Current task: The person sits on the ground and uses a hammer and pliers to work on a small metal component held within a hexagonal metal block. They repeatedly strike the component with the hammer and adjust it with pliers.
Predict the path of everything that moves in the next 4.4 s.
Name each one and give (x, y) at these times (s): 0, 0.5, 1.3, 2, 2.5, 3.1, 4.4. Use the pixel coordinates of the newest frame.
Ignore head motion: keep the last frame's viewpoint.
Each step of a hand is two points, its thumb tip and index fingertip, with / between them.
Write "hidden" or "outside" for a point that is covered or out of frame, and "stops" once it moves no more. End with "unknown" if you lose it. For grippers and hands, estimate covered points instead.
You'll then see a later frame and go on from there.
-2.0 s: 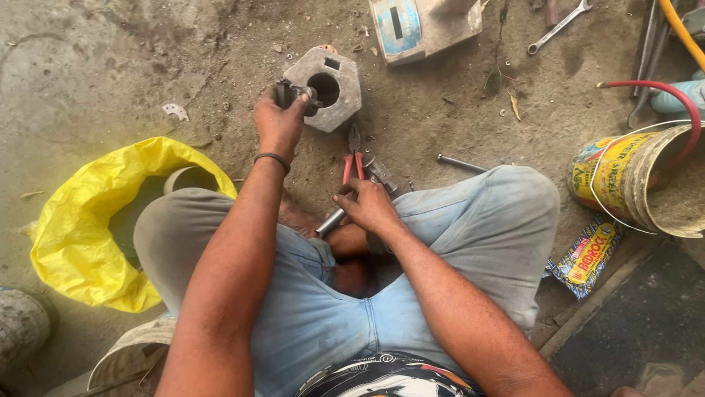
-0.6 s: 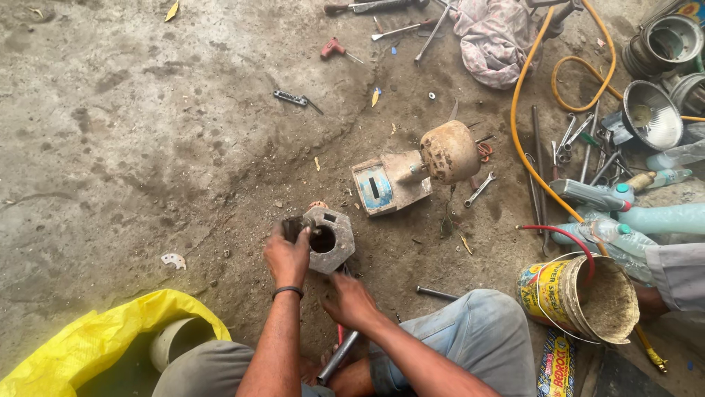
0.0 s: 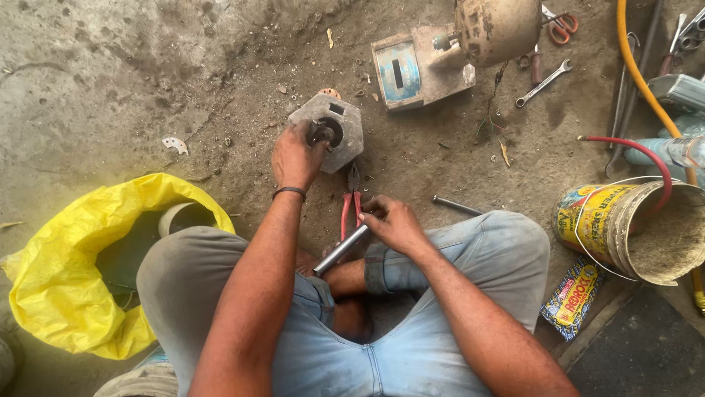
small metal component: (325, 132) (330, 134) (327, 136) (327, 137) (330, 140) (326, 129) (305, 108)
steel-handled hammer: (352, 240) (347, 247) (345, 249) (344, 253) (344, 254) (353, 242) (353, 242)
long flat-tipped steel rod: (462, 207) (462, 207) (462, 207) (462, 207) (462, 207) (470, 209) (405, 121)
short dark metal punch: (312, 132) (318, 129) (313, 134) (308, 135) (316, 136) (305, 147) (281, 107)
left hand: (325, 146)/(312, 125) (332, 136)/(317, 121) (331, 148)/(316, 133) (330, 144)/(314, 130) (330, 142)/(314, 134) (314, 124)/(319, 119) (304, 104)/(295, 110)
right hand: (361, 217)/(367, 208) (357, 222)/(363, 215) (357, 223)/(362, 216) (358, 224)/(363, 217) (359, 224)/(364, 218) (430, 192)/(434, 187) (443, 103)/(438, 109)

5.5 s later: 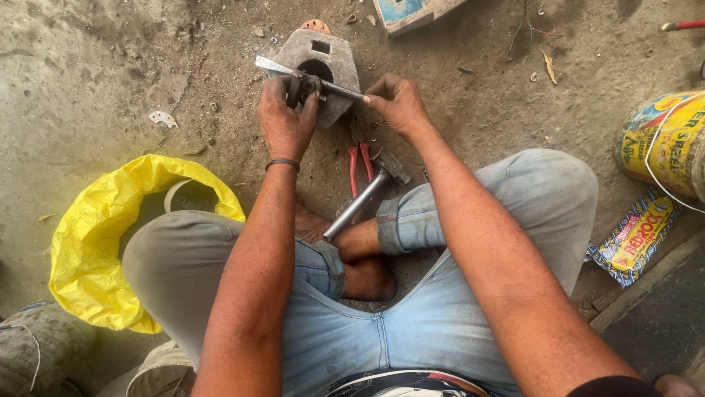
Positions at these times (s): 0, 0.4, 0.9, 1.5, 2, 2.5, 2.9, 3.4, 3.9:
small metal component: (310, 88) (307, 85) (300, 100) (296, 106) (304, 96) (301, 95) (301, 95) (308, 89) hidden
long flat-tipped steel rod: (314, 82) (307, 81) (226, 138) stops
short dark metal punch: (293, 90) (285, 88) (263, 91) (279, 103) (289, 119) (303, 130) (285, 102) (373, 137) (364, 141)
left hand: (312, 96)/(295, 87) (314, 88)/(292, 82) (280, 95)/(279, 82) (296, 111)/(296, 100) (300, 120)/(308, 107) (305, 128)/(311, 113) (300, 104)/(292, 103) (338, 116)/(341, 108) (304, 93)/(307, 88)
right hand: (366, 101)/(371, 97) (363, 99)/(370, 96) (407, 100)/(409, 112) (389, 144)/(402, 155) (343, 200)/(362, 197) (346, 191)/(348, 194) (362, 196)/(367, 182) (357, 154)/(360, 151) (361, 153)/(377, 149)

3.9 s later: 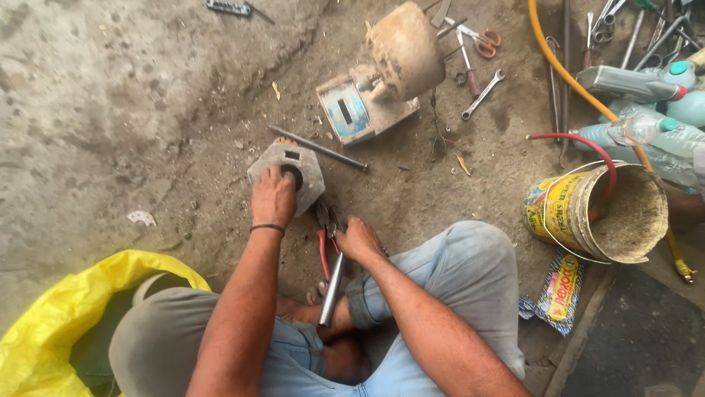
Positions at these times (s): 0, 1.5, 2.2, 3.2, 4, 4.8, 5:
small metal component: hidden hidden hidden (273, 201) (216, 186) (242, 187) (254, 202)
red-handled pliers: (325, 237) (325, 237) (325, 237) (325, 237) (330, 225) (345, 216) (337, 226)
short dark metal punch: (337, 222) (342, 213) (345, 212) (366, 195) (353, 199) stops
left hand: (286, 185)/(288, 181) (293, 191)/(296, 186) (285, 181)/(285, 179) (273, 213)/(272, 177) (203, 207)/(211, 159) (252, 203)/(236, 166) (249, 214)/(248, 179)
right hand: (335, 232)/(349, 228) (340, 222)/(344, 221) (340, 225)/(341, 226) (363, 185)/(396, 181) (328, 253)/(332, 240) (342, 238)/(339, 225) (338, 258)/(329, 233)

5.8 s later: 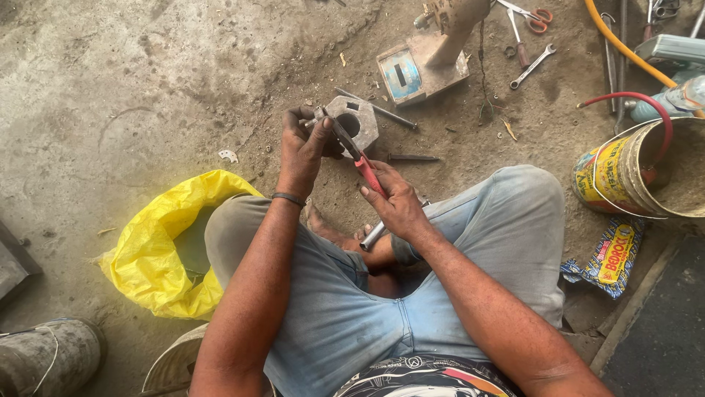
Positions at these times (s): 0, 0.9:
small metal component: (318, 121) (288, 123)
red-handled pliers: (360, 161) (429, 131)
left hand: (326, 118)/(312, 113) (262, 111)/(281, 112)
right hand: (363, 190)/(363, 175) (410, 157)/(412, 152)

